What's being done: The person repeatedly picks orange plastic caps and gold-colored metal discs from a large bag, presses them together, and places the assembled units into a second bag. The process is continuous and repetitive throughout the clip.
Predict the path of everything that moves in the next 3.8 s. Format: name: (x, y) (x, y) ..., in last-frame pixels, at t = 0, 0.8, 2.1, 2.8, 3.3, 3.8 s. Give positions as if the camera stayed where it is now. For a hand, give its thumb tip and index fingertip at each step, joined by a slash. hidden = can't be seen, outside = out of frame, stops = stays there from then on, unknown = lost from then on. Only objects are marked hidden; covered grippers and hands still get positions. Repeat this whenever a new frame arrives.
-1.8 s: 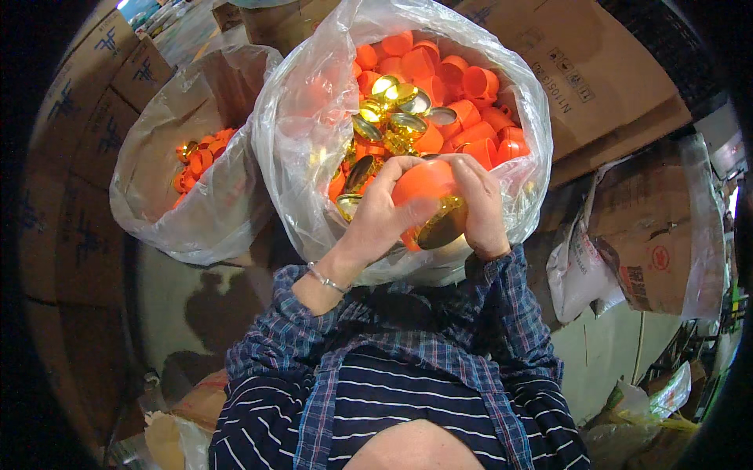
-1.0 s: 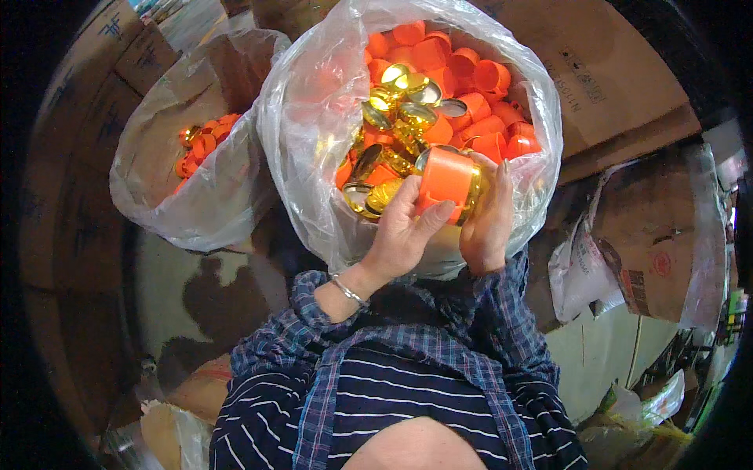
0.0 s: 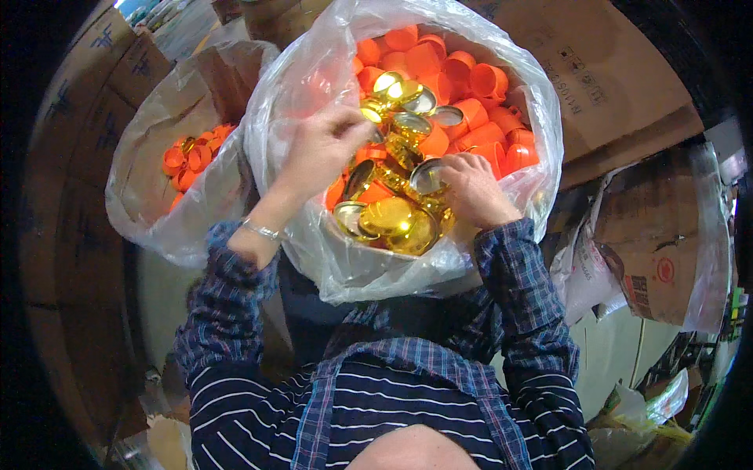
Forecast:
orange plastic cap: hidden (506, 121) (441, 198) (419, 203) (455, 202) (446, 230)
gold metal disc: (429, 177) (464, 191) (469, 206) (441, 214) (482, 210) (479, 249)
left hand: (363, 127)/(363, 126) (506, 144)/(506, 139) (420, 165)/(444, 159) (405, 169)/(426, 170) (438, 170)/(451, 178) (471, 288)/(453, 210)
right hand: (447, 188)/(441, 175) (455, 186)/(466, 179) (445, 216)/(485, 164) (419, 224)/(457, 166) (463, 198)/(484, 168) (482, 188)/(450, 190)

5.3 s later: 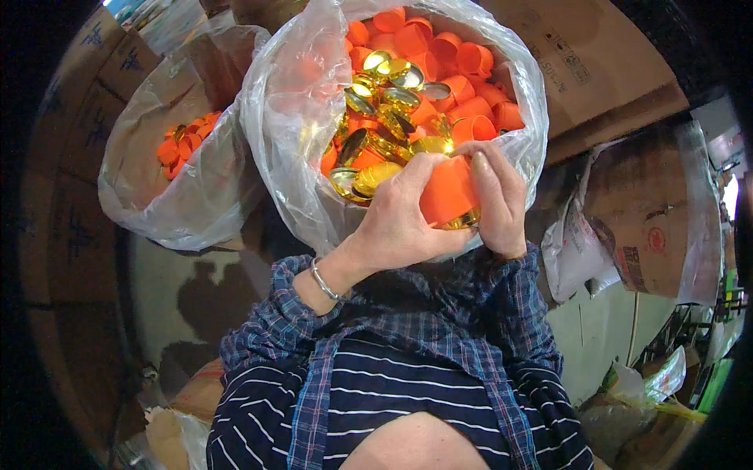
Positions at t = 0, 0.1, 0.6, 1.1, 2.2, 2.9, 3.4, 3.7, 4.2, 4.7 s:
orange plastic cap: (448, 190) (451, 188) (436, 177) (401, 151) (370, 168) (179, 67) hidden hidden hidden hidden
gold metal disc: (462, 220) (465, 215) (464, 186) (438, 143) (395, 178) (207, 64) hidden hidden hidden hidden
left hand: (467, 229)/(452, 159) (467, 226)/(453, 163) (444, 166)/(441, 164) (404, 152)/(402, 147) (343, 131)/(378, 122) (170, 52)/(174, 60) (335, 228)/(343, 216) (359, 248)/(359, 238) (343, 260)/(347, 256) (358, 254)/(367, 250)
right hand: (478, 157)/(459, 152) (483, 155)/(461, 153) (485, 151)/(460, 144) (429, 150)/(427, 119) (378, 177)/(387, 131) (474, 132)/(484, 107) (521, 204)/(515, 198) (512, 223)/(514, 218) (471, 225)/(476, 223) (528, 260)/(529, 264)

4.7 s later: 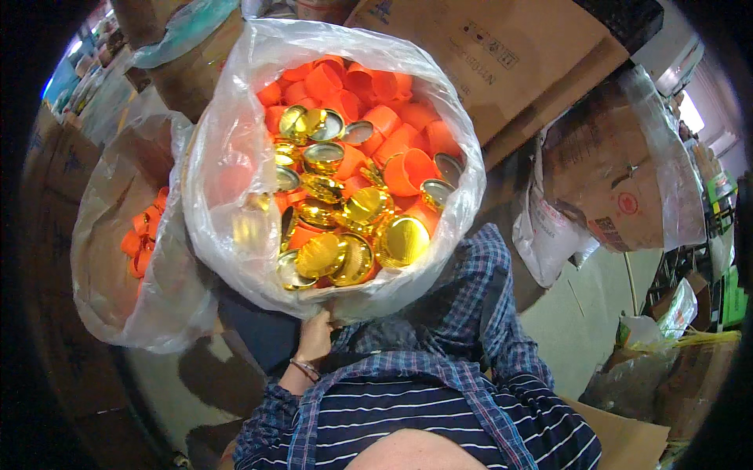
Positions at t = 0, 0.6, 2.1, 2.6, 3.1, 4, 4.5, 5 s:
left hand: (331, 315)/(339, 308) (338, 319)/(346, 310) (346, 298)/(352, 294) (343, 299)/(353, 296) (338, 303)/(349, 299) (341, 305)/(351, 301) (344, 339)/(348, 332) (323, 311)/(326, 297)
right hand: (502, 263)/(504, 266) (475, 296)/(499, 295) (476, 300)/(474, 294) (472, 314)/(475, 305) (460, 318)/(460, 310) (455, 349)/(458, 334) (420, 195)/(432, 188) (448, 184)/(456, 182)

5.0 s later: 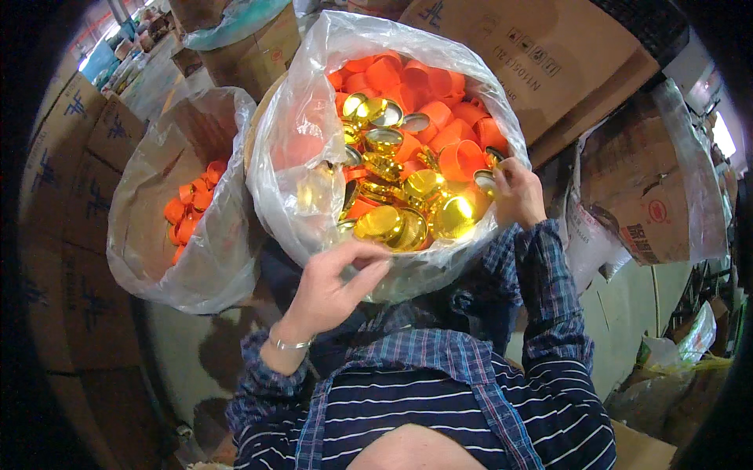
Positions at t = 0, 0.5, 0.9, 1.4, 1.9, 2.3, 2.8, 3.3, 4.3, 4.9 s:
orange plastic cap: (462, 161) (465, 145) (428, 167) (417, 189) (418, 198) (424, 191) (396, 190) (180, 170) hidden hidden
gold metal disc: (487, 183) (522, 176) (460, 171) (441, 189) (444, 194) (452, 182) (421, 189) hidden hidden hidden
left hand: (381, 267)/(384, 256) (458, 160)/(456, 154) (416, 149)/(428, 136) (405, 172)/(418, 159) (405, 174)/(422, 170) (423, 188)/(435, 181) (360, 181)/(388, 166) (177, 142)/(159, 135) (488, 144)/(504, 131) (474, 143)/(475, 135)
right hand: (495, 174)/(503, 174) (538, 174)/(533, 164) (475, 159)/(471, 133) (429, 204)/(442, 155) (438, 187)/(437, 158) (449, 170)/(442, 156) (399, 193)/(420, 152) (471, 165)/(483, 162) (521, 139)/(522, 145) (513, 139)/(517, 142)

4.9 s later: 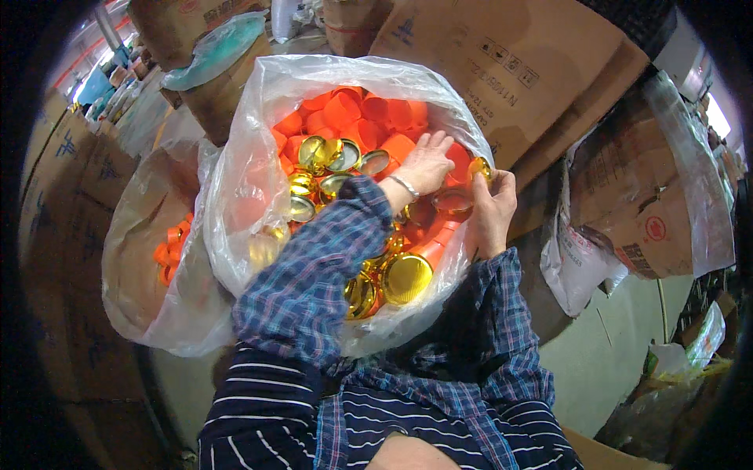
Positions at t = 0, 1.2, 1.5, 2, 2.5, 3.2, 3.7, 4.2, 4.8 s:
orange plastic cap: (454, 161) (380, 264) (354, 280) (336, 279) (347, 293) (379, 275) (351, 276) (360, 281) (335, 269)
gold metal disc: (479, 173) (394, 235) (380, 272) (361, 273) (377, 301) (409, 286) (371, 268) (382, 289) (353, 267)
left hand: (441, 177)/(443, 168) (372, 256)/(379, 246) (336, 247)/(355, 238) (305, 257)/(333, 252) (346, 285)/(359, 267) (384, 332)/(358, 273) (340, 253)/(353, 247) (347, 276)/(357, 272) (313, 238)/(337, 235)
right hand: (479, 173)/(485, 176) (395, 249)/(388, 219) (368, 294)/(370, 233) (347, 295)/(348, 231) (366, 251)/(352, 241) (413, 218)/(376, 227) (360, 277)/(360, 240) (386, 230)/(364, 238) (340, 271)/(329, 245)

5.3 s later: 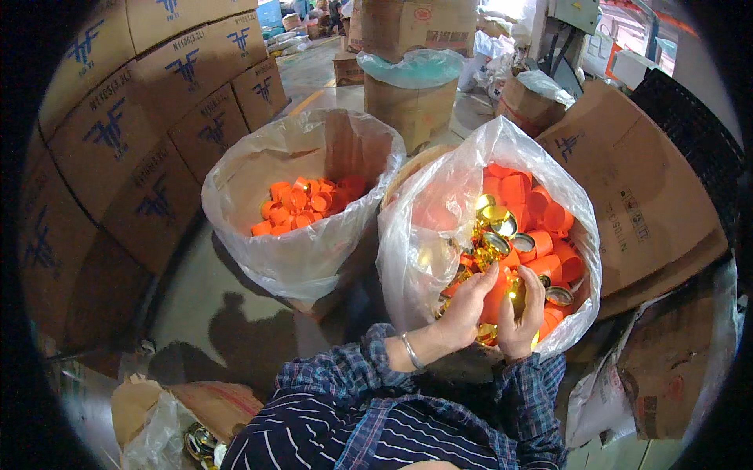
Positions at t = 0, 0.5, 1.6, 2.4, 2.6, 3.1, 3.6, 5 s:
orange plastic cap: hidden (545, 268) (545, 268) (535, 269) (522, 290) (501, 310) (515, 310) (513, 322)
gold metal disc: hidden hidden (547, 294) (552, 283) (539, 301) (520, 312) (518, 331) (516, 344)
left hand: (494, 271)/(499, 281) (478, 286)/(489, 279) (542, 263)/(544, 249) (527, 244)/(533, 246) (509, 263)/(519, 261) (495, 279)/(506, 278) (517, 339)/(512, 290) (510, 353)/(517, 301)
right hand: (512, 293)/(527, 268) (495, 301)/(517, 274) (546, 304)/(549, 298) (565, 279)/(565, 266) (550, 294)/(556, 271) (510, 313)/(534, 278) (543, 299)/(528, 288) (549, 296)/(528, 292)

